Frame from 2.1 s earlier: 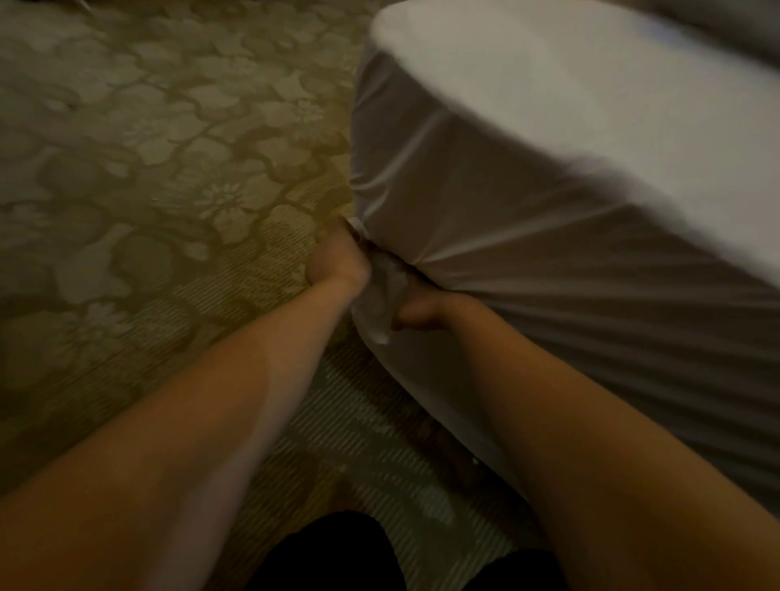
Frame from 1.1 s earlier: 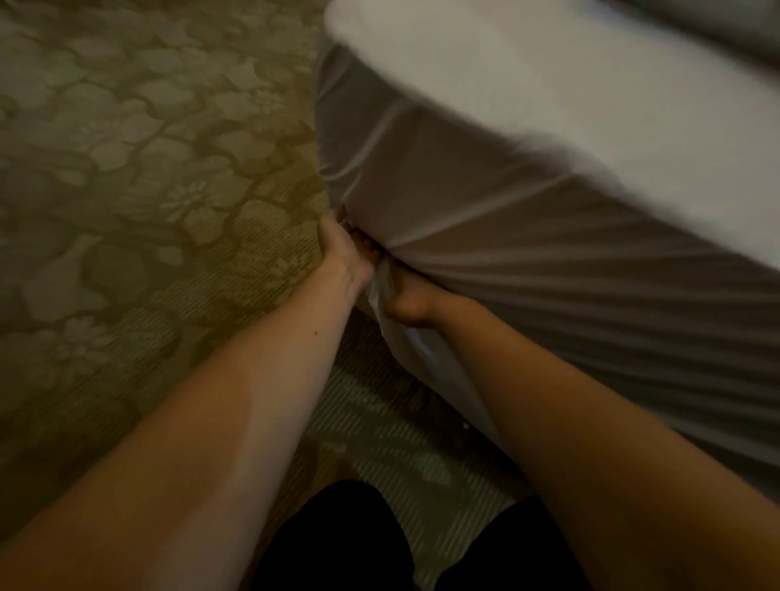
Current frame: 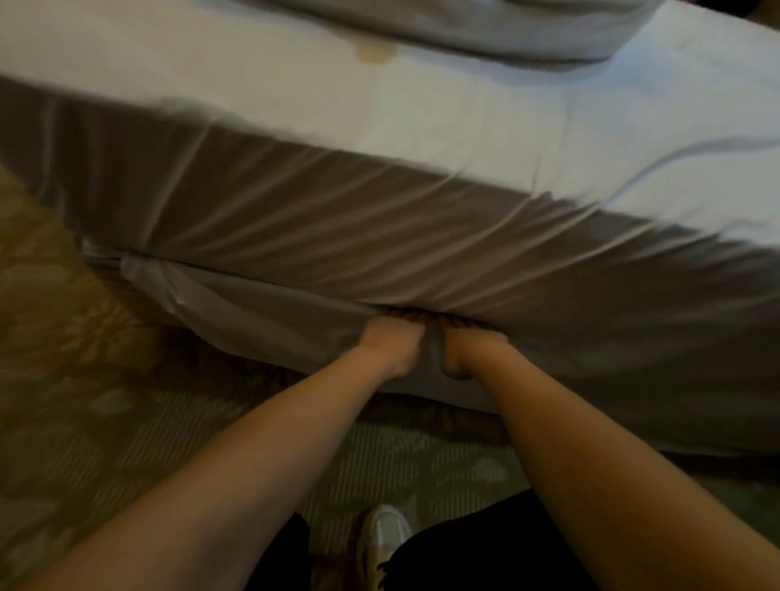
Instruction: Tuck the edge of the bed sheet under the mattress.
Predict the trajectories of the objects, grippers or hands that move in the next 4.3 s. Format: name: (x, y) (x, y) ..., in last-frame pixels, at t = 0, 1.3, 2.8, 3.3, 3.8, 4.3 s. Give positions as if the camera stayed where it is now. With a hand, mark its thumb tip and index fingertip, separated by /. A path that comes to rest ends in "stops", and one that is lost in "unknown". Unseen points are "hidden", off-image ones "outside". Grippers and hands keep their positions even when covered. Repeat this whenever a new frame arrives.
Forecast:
white bed sheet: (427, 219) (536, 237) (363, 232) (365, 236) (368, 233) (358, 237)
left hand: (420, 333)/(421, 321) (534, 353)/(541, 325) (286, 323)/(255, 332) (277, 322)/(259, 340) (271, 319)/(234, 335) (254, 318)/(242, 327)
right hand: (441, 357)/(440, 310) (546, 355)/(548, 335) (341, 332)/(338, 334) (338, 335)/(335, 334) (343, 334)/(340, 341) (342, 333)/(340, 341)

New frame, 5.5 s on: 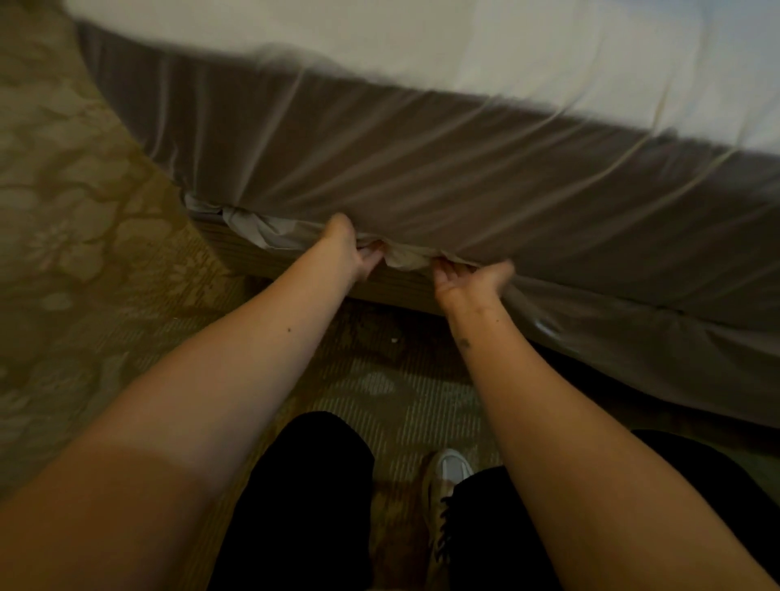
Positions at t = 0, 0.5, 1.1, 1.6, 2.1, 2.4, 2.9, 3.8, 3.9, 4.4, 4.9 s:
white bed sheet: (463, 152) (439, 157) (427, 159) (404, 145) (382, 149) (435, 147) (579, 162) (709, 194) (674, 186) (636, 194) (651, 196)
left hand: (349, 214)/(361, 228) (308, 207)/(335, 212) (293, 192)/(342, 189) (241, 205)/(268, 201) (208, 186)/(261, 177) (268, 191)/(298, 187) (404, 232)/(430, 243) (589, 301)/(556, 312) (585, 294)/(545, 307) (583, 294)/(543, 306) (563, 307)/(546, 313)

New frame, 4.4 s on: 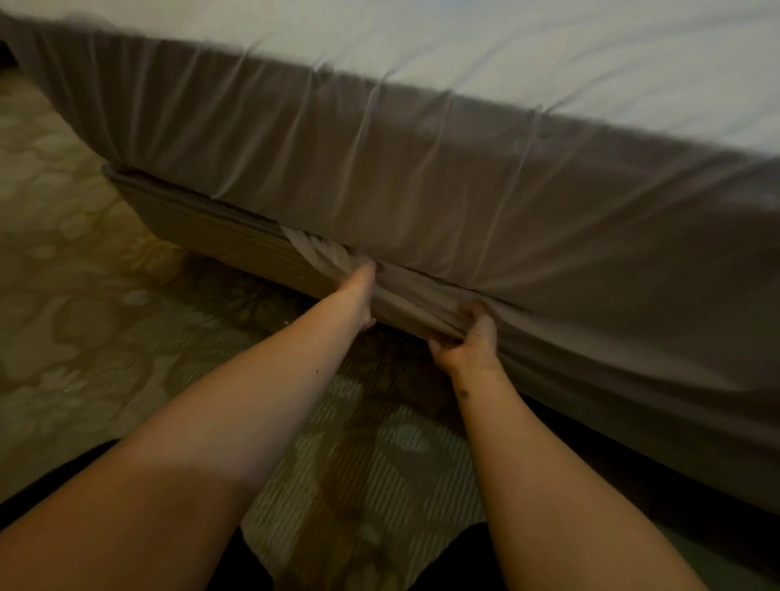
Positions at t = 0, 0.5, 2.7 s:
white bed sheet: (439, 171) (466, 178) (463, 172)
left hand: (383, 264)/(367, 281) (378, 282)/(378, 293) (366, 227)/(404, 219)
right hand: (452, 298)/(450, 308) (489, 329)/(468, 333) (539, 287)/(504, 263)

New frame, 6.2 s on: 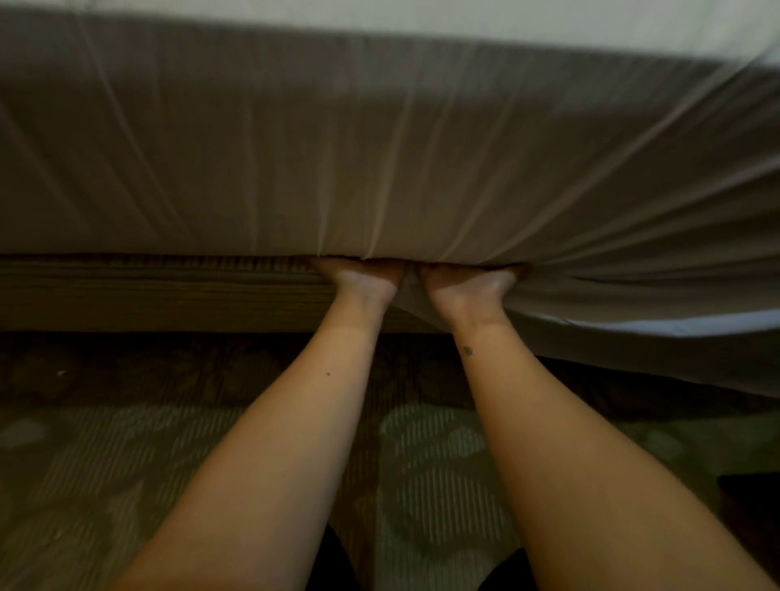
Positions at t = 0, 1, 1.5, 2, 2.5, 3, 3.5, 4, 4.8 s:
white bed sheet: (414, 146) (485, 109) (494, 120) (507, 122) (600, 112) (732, 126) (769, 108) (752, 117) (725, 155)
left hand: (314, 228)/(366, 211) (419, 271)/(428, 275) (391, 252)/(430, 234) (464, 264)/(475, 257) (616, 312)/(613, 262) (672, 304)/(668, 277) (707, 322)/(680, 275) (696, 304)/(690, 298) (686, 320)/(696, 262)
right hand: (515, 248)/(460, 230) (526, 285)/(514, 290) (583, 253)/(532, 249) (535, 274)/(540, 270) (641, 335)/(649, 282) (729, 312)/(705, 289) (761, 318)/(740, 288) (778, 282)/(752, 283) (729, 309)/(702, 260)

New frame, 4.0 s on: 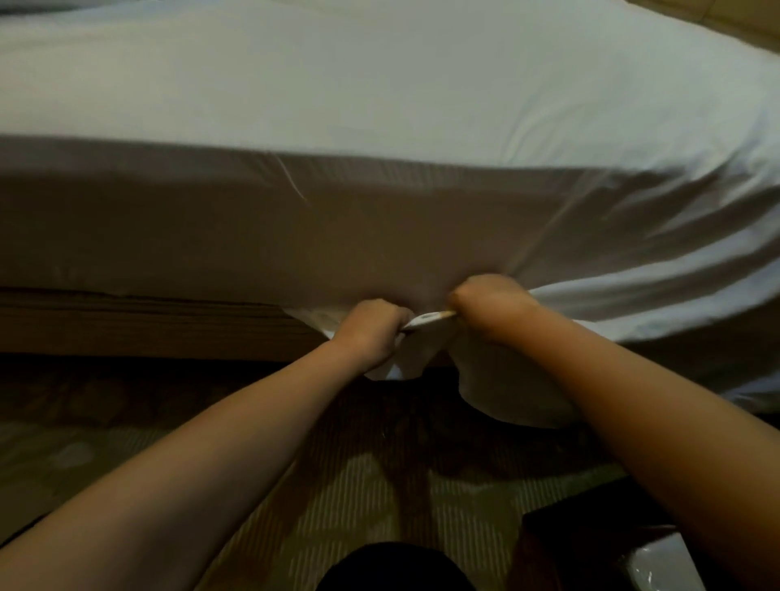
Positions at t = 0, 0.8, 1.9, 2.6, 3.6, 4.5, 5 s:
white bed sheet: (414, 177) (454, 206) (452, 181) (504, 184) (551, 185) (508, 186) (480, 198)
left hand: (405, 331)/(413, 327) (435, 348)/(447, 297) (497, 366)/(514, 313) (618, 356)/(619, 307) (657, 324)/(651, 317) (550, 344)/(549, 330) (509, 349)/(511, 324)
right hand: (459, 311)/(456, 313) (472, 339)/(456, 295) (552, 349)/(533, 316) (666, 336)/(629, 309) (700, 299)/(675, 300) (611, 330)/(598, 321) (562, 341)/(568, 346)

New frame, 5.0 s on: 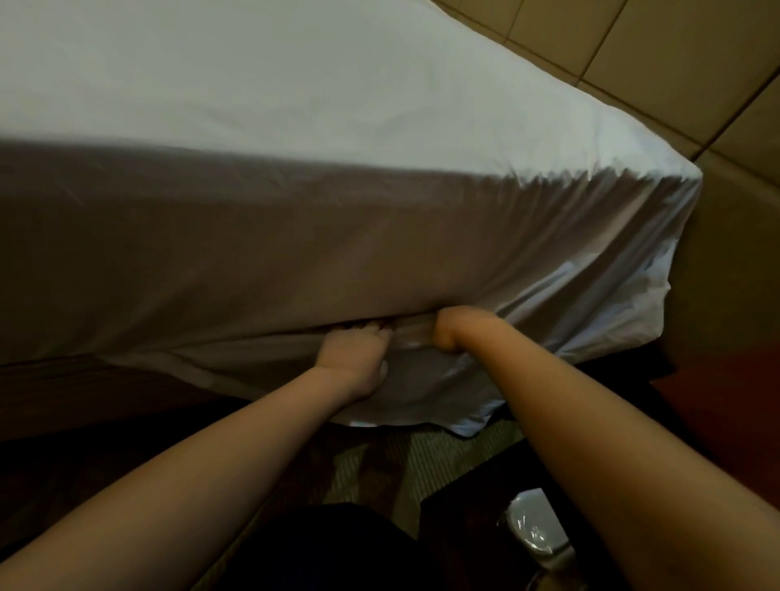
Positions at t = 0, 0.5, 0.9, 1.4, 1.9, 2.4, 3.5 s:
white bed sheet: (341, 201) (382, 216) (368, 213) (324, 225) (293, 222) (289, 217) (294, 227)
left hand: (390, 354)/(389, 327) (407, 321)/(403, 300) (391, 355)/(392, 339) (299, 360)/(302, 389) (265, 342)/(273, 346) (225, 326)/(226, 339) (293, 357)/(273, 342)
right hand: (436, 336)/(441, 338) (408, 304)/(420, 284) (425, 320)/(433, 322) (349, 349)/(346, 338) (284, 396)/(314, 331) (321, 329)/(312, 319) (305, 364)/(310, 333)

